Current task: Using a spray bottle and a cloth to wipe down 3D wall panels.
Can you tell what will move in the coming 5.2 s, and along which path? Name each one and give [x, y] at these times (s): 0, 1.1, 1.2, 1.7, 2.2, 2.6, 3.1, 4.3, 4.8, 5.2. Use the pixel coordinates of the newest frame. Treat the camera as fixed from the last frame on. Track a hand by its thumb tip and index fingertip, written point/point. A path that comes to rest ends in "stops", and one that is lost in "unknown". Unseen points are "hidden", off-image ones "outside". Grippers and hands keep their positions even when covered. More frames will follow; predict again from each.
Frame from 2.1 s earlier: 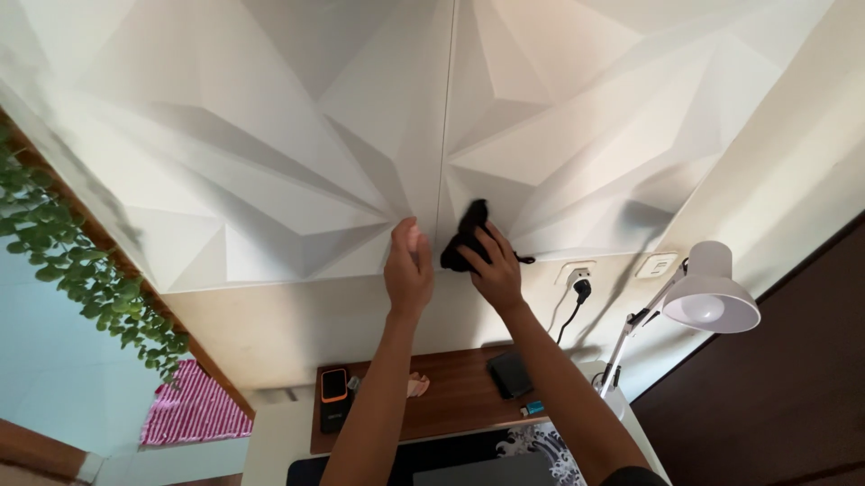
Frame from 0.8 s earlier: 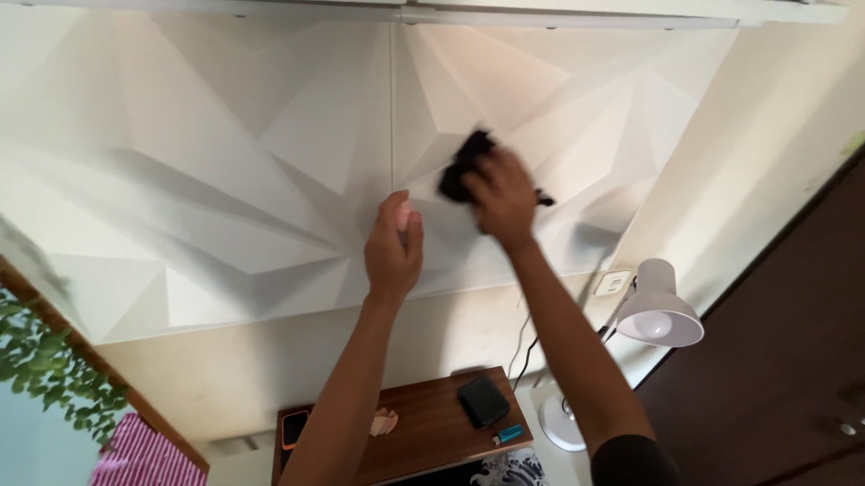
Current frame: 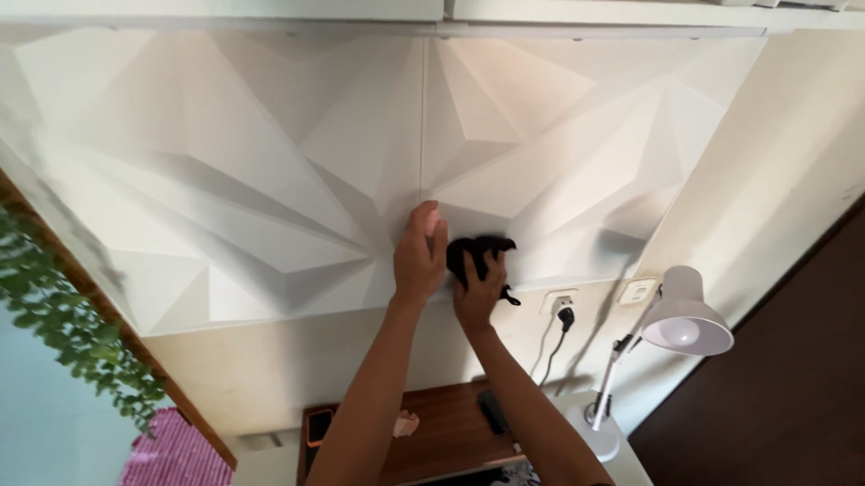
black cleaning cloth: [477, 259] [487, 87] [508, 86] [572, 172] [497, 395] [462, 461] outside [507, 109] [604, 90] [576, 88]
small pink spray bottle: [430, 225] [384, 205] [392, 207] [399, 254] [418, 425] outside outside [459, 220] [452, 203] [503, 150]
left hand: [442, 223]/[434, 203] [403, 195]/[383, 175] [409, 198]/[391, 176] [414, 250]/[396, 224] [433, 412]/[421, 374] outside outside [472, 209]/[460, 187] [468, 193]/[456, 174] [514, 143]/[506, 121]
right hand: [468, 273]/[473, 248] [479, 104]/[456, 71] [497, 109]/[477, 75] [567, 204]/[560, 164] [523, 376]/[484, 343] [500, 443]/[457, 421] [505, 471]/[466, 459] [502, 129]/[471, 106] [575, 110]/[592, 55] [553, 97]/[552, 54]

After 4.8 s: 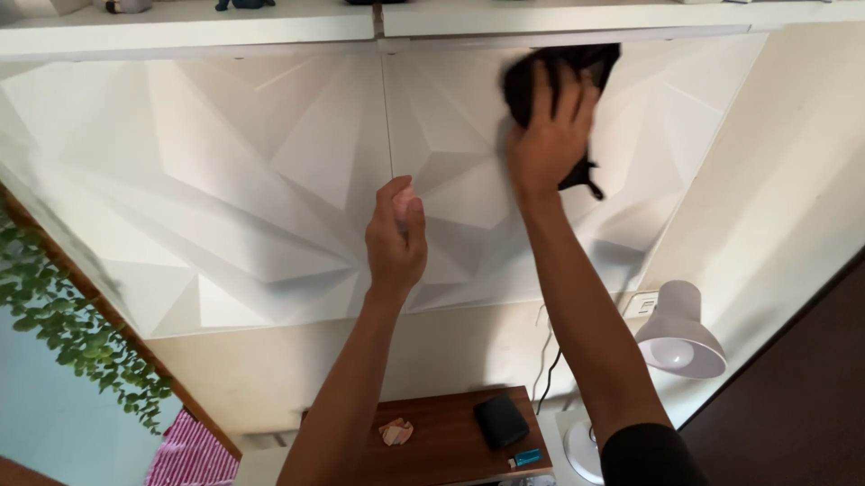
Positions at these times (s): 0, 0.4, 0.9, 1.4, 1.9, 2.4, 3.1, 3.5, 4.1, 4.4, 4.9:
black cleaning cloth: [557, 97] [525, 96] [559, 95] [656, 85] [627, 125] [594, 132] [623, 198] [533, 229] [611, 181] [646, 209] [547, 260]
small pink spray bottle: [403, 208] [446, 157] [444, 152] [437, 164] [433, 173] [452, 180] [435, 194] [406, 221] [456, 226] [458, 231] [452, 240]
left hand: [416, 199]/[408, 181] [455, 150]/[449, 129] [456, 146]/[447, 127] [449, 156]/[442, 137] [445, 166]/[437, 147] [465, 175]/[458, 156] [447, 190]/[440, 172] [417, 214]/[411, 197] [467, 222]/[464, 205] [469, 224]/[466, 208] [464, 235]/[460, 220]
right hand: [532, 117]/[539, 63] [507, 105]/[495, 63] [551, 125]/[552, 63] [628, 99]/[671, 38] [606, 139]/[632, 90] [569, 155]/[591, 97] [624, 187]/[659, 183] [518, 236]/[547, 213] [584, 185]/[617, 152] [637, 195]/[677, 191] [535, 253]/[568, 241]

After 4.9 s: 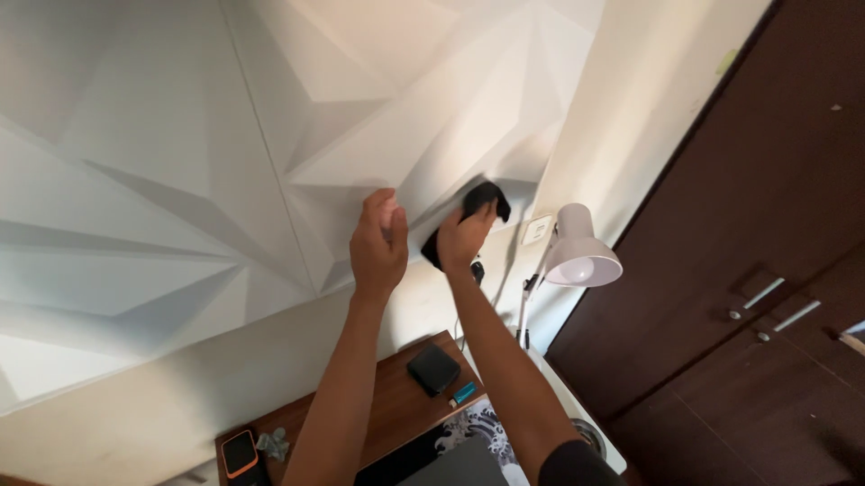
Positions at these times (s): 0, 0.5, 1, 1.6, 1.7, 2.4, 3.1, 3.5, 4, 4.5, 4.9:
black cleaning cloth: [470, 213] [474, 235] [371, 285] [271, 314] [259, 313] [191, 288] [265, 283] [169, 282] [329, 146] [483, 114] [318, 203]
small pink spray bottle: [387, 216] [362, 244] [281, 303] [116, 418] [106, 427] [130, 459] [165, 414] [129, 382] [196, 290] [263, 196] [223, 241]
left hand: [400, 209]/[390, 192] [373, 235]/[364, 220] [289, 293]/[286, 277] [115, 400]/[108, 381] [105, 411]/[97, 392] [134, 443]/[128, 422] [171, 402]/[165, 384] [133, 371]/[126, 354] [206, 274]/[197, 257] [277, 182]/[256, 163] [232, 225]/[214, 211]
right hand: [458, 209]/[486, 190] [487, 210]/[494, 213] [375, 264]/[388, 257] [257, 296]/[293, 281] [235, 300]/[269, 283] [192, 276]/[190, 267] [244, 309]/[231, 267] [171, 294]/[127, 264] [335, 161]/[303, 134] [466, 128]/[492, 87] [313, 214]/[314, 174]

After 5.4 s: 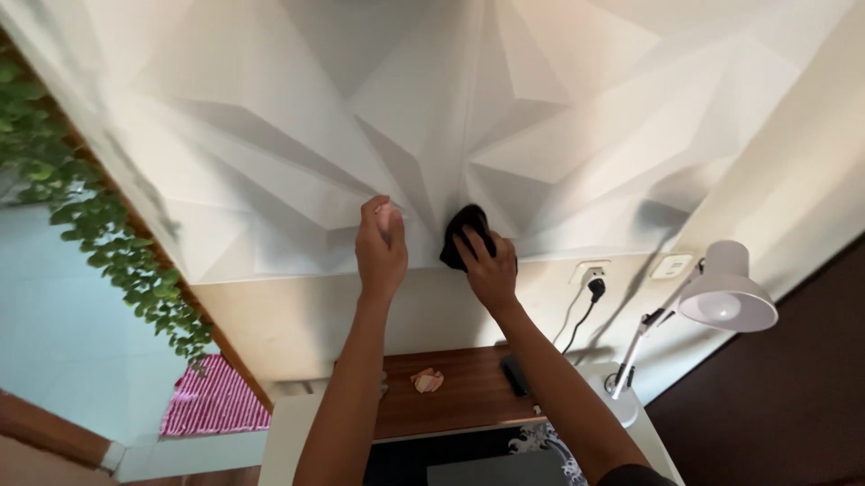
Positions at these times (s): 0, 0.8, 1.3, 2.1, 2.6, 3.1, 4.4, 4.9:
black cleaning cloth: [469, 238] [579, 245] [427, 285] [366, 325] [431, 467] outside [438, 328] [434, 317]
small pink spray bottle: [387, 221] [432, 265] [325, 305] [247, 359] [371, 455] outside [378, 337] [373, 328]
left hand: [395, 211]/[385, 197] [443, 254]/[437, 242] [334, 294]/[330, 281] [255, 349]/[251, 331] [408, 457]/[398, 411] outside/[494, 483] [392, 340]/[388, 319] [391, 329]/[382, 304]
right hand: [477, 252]/[461, 236] [554, 262]/[564, 226] [420, 270]/[442, 263] [382, 313]/[373, 305] [462, 428]/[447, 408] outside/[544, 480] [476, 322]/[447, 307] [454, 299]/[430, 289]

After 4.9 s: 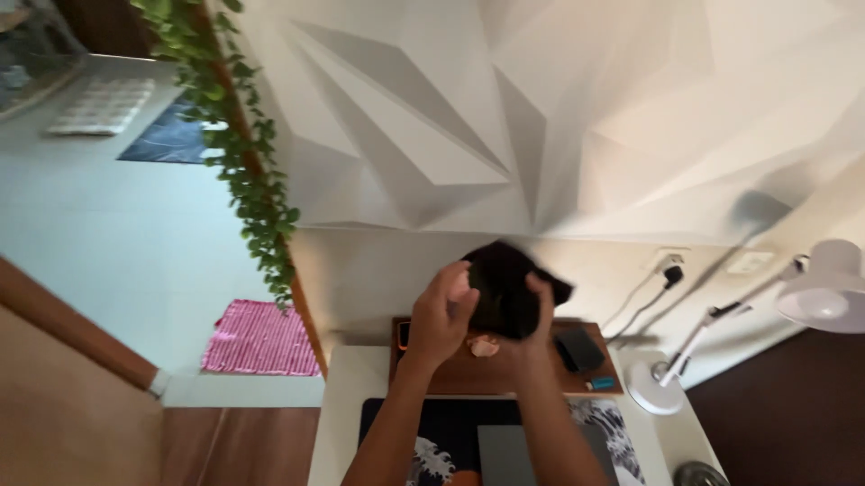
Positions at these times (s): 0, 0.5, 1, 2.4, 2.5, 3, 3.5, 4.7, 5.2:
black cleaning cloth: [510, 288] [472, 117] [507, 198] [349, 209] [352, 199] [311, 101] outside [446, 4] [591, 19]
small pink spray bottle: [459, 288] [380, 287] [379, 315] [331, 267] [339, 264] [331, 206] [325, 161] [368, 166] [435, 165]
left hand: [480, 291]/[469, 265] [391, 280]/[379, 262] [387, 302]/[380, 286] [337, 264]/[331, 249] [346, 260]/[338, 243] [346, 199]/[330, 180] [339, 155]/[320, 135] [382, 156]/[370, 135] [451, 155]/[438, 135]
right hand: [533, 271]/[507, 260] [429, 150]/[429, 96] [470, 207]/[473, 175] [352, 243]/[338, 229] [355, 231]/[342, 217] [298, 141]/[255, 112] [258, 35]/outside [424, 22]/outside [552, 29]/outside

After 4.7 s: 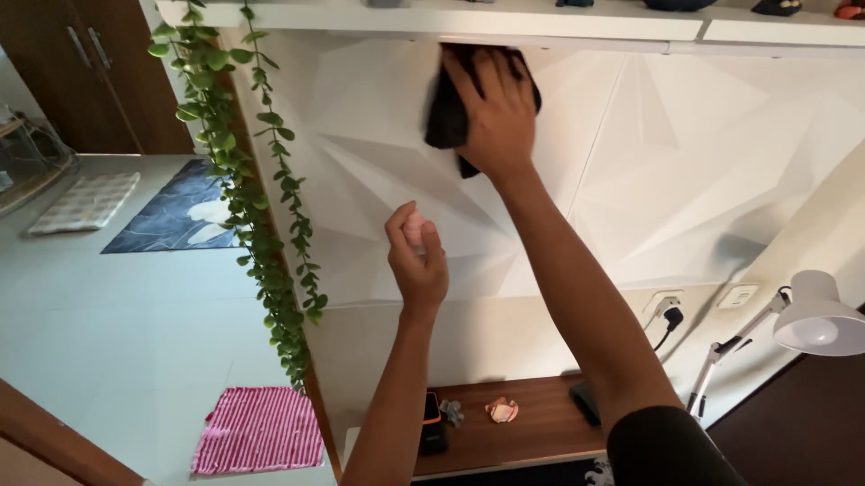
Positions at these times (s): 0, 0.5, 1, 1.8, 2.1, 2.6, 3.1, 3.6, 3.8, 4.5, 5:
black cleaning cloth: [478, 97] [594, 100] [659, 104] [798, 87] [785, 87] [795, 129] [722, 209] [700, 238] [660, 242] [456, 100] [515, 47]
small pink spray bottle: [415, 232] [474, 226] [570, 203] [685, 149] [686, 142] [672, 149] [635, 175] [600, 217] [582, 213] [392, 118] [370, 116]
left hand: [429, 223]/[415, 205] [489, 217]/[474, 200] [586, 197]/[573, 178] [702, 145]/[698, 127] [699, 143]/[696, 124] [687, 147]/[683, 130] [651, 172]/[645, 159] [616, 212]/[608, 198] [599, 209]/[590, 195] [400, 109]/[383, 86] [379, 111]/[365, 86]
right hand: [457, 111]/[450, 52] [560, 107]/[591, 48] [627, 113]/[652, 68] [776, 77]/[839, 33] [764, 84]/[820, 38] [761, 122]/[829, 94] [694, 203]/[737, 190] [690, 218]/[736, 215] [649, 230]/[684, 224] [492, 70]/[457, 60] [533, 25]/[508, 5]

